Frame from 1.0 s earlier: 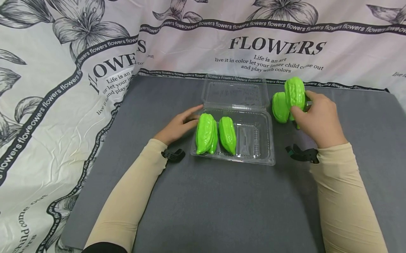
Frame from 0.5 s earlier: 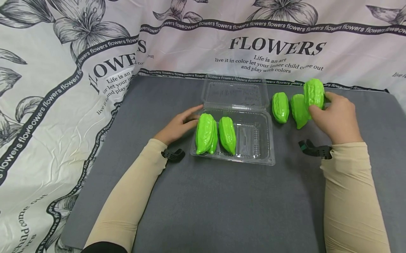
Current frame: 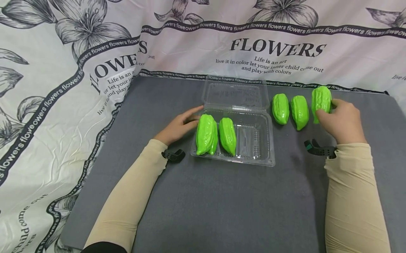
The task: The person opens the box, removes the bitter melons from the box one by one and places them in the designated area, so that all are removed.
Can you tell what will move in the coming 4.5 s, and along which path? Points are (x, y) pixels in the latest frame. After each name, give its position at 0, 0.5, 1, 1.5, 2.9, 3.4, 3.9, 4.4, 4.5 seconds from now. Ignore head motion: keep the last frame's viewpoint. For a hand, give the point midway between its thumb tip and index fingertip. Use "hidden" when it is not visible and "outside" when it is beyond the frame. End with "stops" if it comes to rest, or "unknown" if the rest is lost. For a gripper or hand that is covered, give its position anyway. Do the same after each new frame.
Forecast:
green bitter melon: (322, 103) (319, 108) (316, 112) stops
right hand: (324, 110) (322, 117) (320, 120) (321, 120) (317, 95) (296, 101) (281, 107) (267, 113) (265, 114)

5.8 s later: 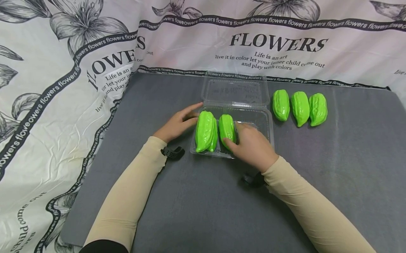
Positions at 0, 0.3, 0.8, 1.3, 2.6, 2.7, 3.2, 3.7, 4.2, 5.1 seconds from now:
green bitter melon: (227, 131) (226, 132) (226, 132) (232, 125) (256, 123) (259, 124) (278, 125) (288, 128) (285, 136) (283, 138)
right hand: (231, 135) (229, 139) (229, 138) (238, 127) (260, 136) (264, 136) (280, 135) (294, 139) (289, 145) (289, 147)

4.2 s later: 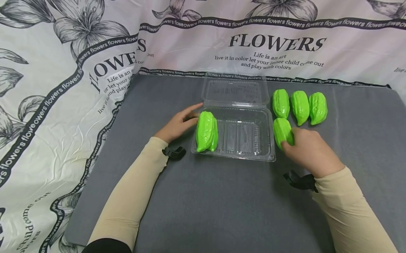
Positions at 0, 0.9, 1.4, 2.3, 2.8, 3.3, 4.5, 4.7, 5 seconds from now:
right hand: (289, 144) (289, 146) (289, 145) (283, 135) (272, 135) (252, 127) (215, 122) (213, 123) (212, 124)

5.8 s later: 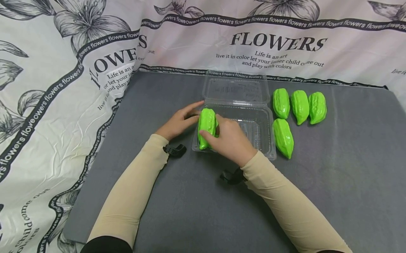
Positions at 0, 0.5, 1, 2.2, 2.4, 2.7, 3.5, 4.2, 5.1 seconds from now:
green bitter melon: (207, 127) (208, 127) (211, 127) (230, 129) (235, 130) (243, 130) (269, 126) (291, 123) (307, 131)
right hand: (207, 128) (209, 127) (213, 123) (235, 123) (239, 124) (248, 125) (275, 122) (294, 126) (313, 138)

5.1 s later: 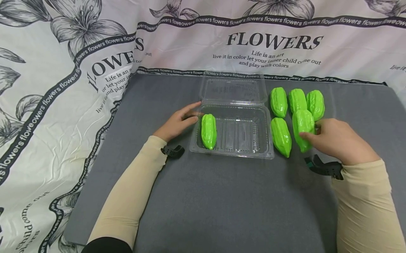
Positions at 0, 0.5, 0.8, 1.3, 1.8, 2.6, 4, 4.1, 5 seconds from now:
green bitter melon: (304, 129) (300, 134) (298, 136) stops
right hand: (310, 136) (307, 141) (305, 142) (305, 141) (308, 137) (301, 129) (261, 128) (258, 128) (225, 126)

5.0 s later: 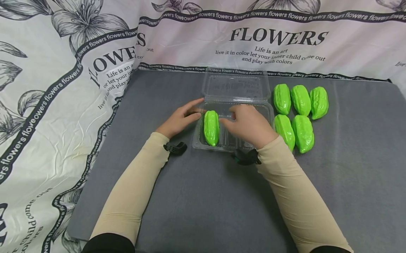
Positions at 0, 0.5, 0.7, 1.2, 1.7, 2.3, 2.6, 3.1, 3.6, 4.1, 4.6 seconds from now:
green bitter melon: (211, 128) (211, 128) (211, 128) (210, 128) (210, 128) (212, 127) (215, 127) (217, 126) (217, 125) (222, 126) (233, 124)
right hand: (228, 122) (224, 123) (221, 125) (217, 130) (215, 130) (216, 128) (218, 128) (222, 123) (221, 121) (225, 121) (236, 121)

